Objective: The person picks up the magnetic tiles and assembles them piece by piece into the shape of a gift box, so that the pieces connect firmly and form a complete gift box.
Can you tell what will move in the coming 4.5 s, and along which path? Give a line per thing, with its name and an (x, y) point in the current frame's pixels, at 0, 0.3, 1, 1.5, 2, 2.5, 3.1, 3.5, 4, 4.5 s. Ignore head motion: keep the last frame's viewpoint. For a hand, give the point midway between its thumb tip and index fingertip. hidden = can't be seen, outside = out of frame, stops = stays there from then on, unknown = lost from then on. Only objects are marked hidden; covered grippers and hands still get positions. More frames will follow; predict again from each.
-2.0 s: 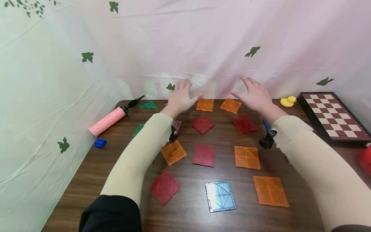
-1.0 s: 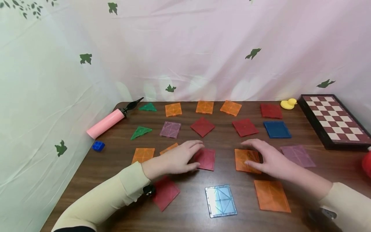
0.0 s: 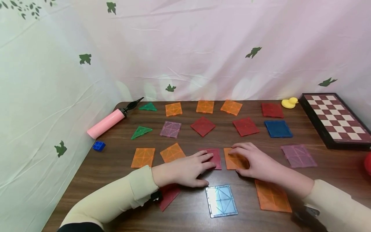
red square magnetic tile: (246, 126) (246, 126) (243, 127) (233, 131) (230, 136) stops
red square magnetic tile: (203, 126) (203, 126) (203, 126) (203, 126) (203, 126) (203, 126) (206, 126) (206, 129) (209, 135) (209, 135)
left hand: (215, 175) (217, 176) (219, 176) (219, 174) (219, 174) (214, 144) (212, 130) (213, 137) (216, 148) (218, 151)
right hand: (236, 164) (233, 163) (245, 135) (237, 141) (235, 148) (232, 157) stops

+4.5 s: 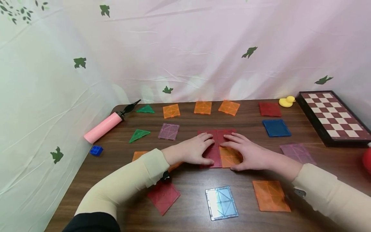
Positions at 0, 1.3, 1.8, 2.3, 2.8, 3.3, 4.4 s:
purple square magnetic tile: (297, 154) (293, 155) (267, 150) (249, 137) stops
blue square magnetic tile: (277, 128) (277, 128) (277, 128) (277, 128) (277, 128) (274, 128) (273, 156)
left hand: (217, 152) (222, 159) unknown
right hand: (229, 158) (298, 162) (272, 156) (254, 143) (251, 141) (271, 135) (274, 164)

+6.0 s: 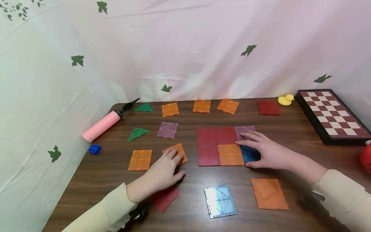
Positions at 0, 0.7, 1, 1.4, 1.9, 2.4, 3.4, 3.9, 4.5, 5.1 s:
orange square magnetic tile: (176, 155) (187, 156) stops
purple square magnetic tile: (168, 130) (168, 130) (168, 130) (169, 129) (181, 134) (187, 136) stops
orange square magnetic tile: (228, 106) (228, 106) (228, 106) (228, 106) (228, 106) (228, 106) (227, 107) (223, 118) stops
left hand: (187, 165) (196, 167) (186, 151) (176, 138) (187, 143) (195, 150) (200, 154) stops
right hand: (245, 155) (244, 155) (245, 155) (245, 155) (244, 155) (243, 154) (229, 114) (228, 127) (216, 120) (209, 118)

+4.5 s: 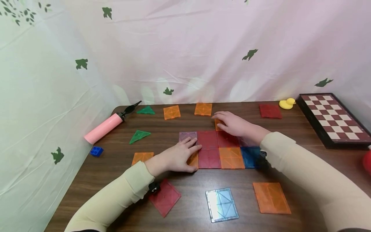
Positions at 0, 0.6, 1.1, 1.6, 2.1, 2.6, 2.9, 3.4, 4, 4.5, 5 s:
orange square magnetic tile: (203, 109) (202, 113) (205, 120) (206, 124) stops
orange square magnetic tile: (272, 198) (272, 198) (272, 198) (272, 198) (272, 198) (272, 198) (272, 198) (271, 198) (248, 189) (237, 183) (235, 181)
right hand: (218, 123) (211, 121) (215, 129) (221, 135) (246, 152) (252, 156) stops

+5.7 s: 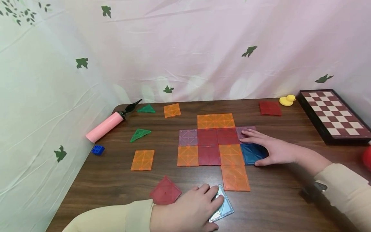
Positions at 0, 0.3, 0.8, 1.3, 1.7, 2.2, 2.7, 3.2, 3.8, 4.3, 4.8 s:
purple square magnetic tile: hidden hidden hidden (248, 135) (248, 134) (246, 130) (241, 128) stops
blue square magnetic tile: hidden hidden hidden (254, 154) (255, 153) (253, 149) (248, 147) stops
orange square magnetic tile: (235, 178) (235, 178) (235, 178) (235, 178) (236, 177) (238, 172) (239, 163) (237, 160) stops
shiny blue square magnetic tile: (219, 204) (214, 193) (212, 178) (219, 183) (221, 183) (221, 174) hidden hidden (210, 161) stops
left hand: (224, 216) (215, 200) (215, 184) (230, 178) (231, 177) (232, 173) (235, 166) (235, 162) (188, 135) (184, 137) (180, 136)

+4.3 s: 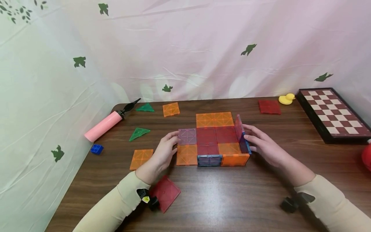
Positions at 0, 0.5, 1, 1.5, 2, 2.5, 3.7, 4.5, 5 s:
red square magnetic tile: (208, 151) (208, 151) (208, 151) (208, 151) (207, 150) (203, 145) (197, 138) (200, 135) (200, 134)
orange square magnetic tile: (230, 150) (230, 150) (230, 150) (230, 150) (229, 149) (223, 150) (204, 151) (202, 149) (202, 148)
red square magnetic tile: (226, 135) (226, 135) (226, 135) (226, 135) (226, 134) (227, 138) (221, 144) stops
red square magnetic tile: (206, 135) (206, 135) (206, 135) (206, 135) (206, 135) (208, 132) (214, 131) (218, 132) (219, 132)
purple square magnetic tile: (239, 127) (239, 127) (239, 127) (239, 127) (239, 127) (241, 132) (232, 151) (228, 155) (227, 156)
blue square magnetic tile: (246, 145) (246, 145) (245, 145) (245, 144) (246, 144) (239, 151) (211, 161) (205, 159) (203, 158)
orange square magnetic tile: (187, 155) (187, 153) (192, 152) (195, 150) (196, 149) (190, 137) (191, 123) (197, 120) (199, 119)
purple square magnetic tile: (187, 136) (187, 134) (190, 131) (195, 128) (194, 127) (197, 121) (209, 117) (216, 117) (219, 118)
orange square magnetic tile: (224, 119) (224, 119) (224, 119) (224, 119) (223, 119) (230, 122) (244, 139) (247, 147) (246, 146)
orange square magnetic tile: (205, 120) (205, 120) (205, 120) (205, 120) (205, 120) (211, 118) (230, 124) (237, 129) (239, 126)
orange square magnetic tile: (235, 160) (235, 160) (235, 160) (235, 160) (236, 160) (224, 161) (194, 155) (190, 149) (190, 147)
shiny blue square magnetic tile: (210, 160) (210, 160) (210, 160) (210, 160) (210, 160) (200, 155) (185, 136) (188, 127) (189, 126)
left hand: (183, 136) (180, 136) (190, 136) (198, 139) (200, 150) (192, 143) (185, 140) (190, 134) (192, 135)
right hand: (248, 130) (247, 130) (247, 130) (248, 129) (245, 117) (249, 124) (250, 118) (253, 127) (256, 125)

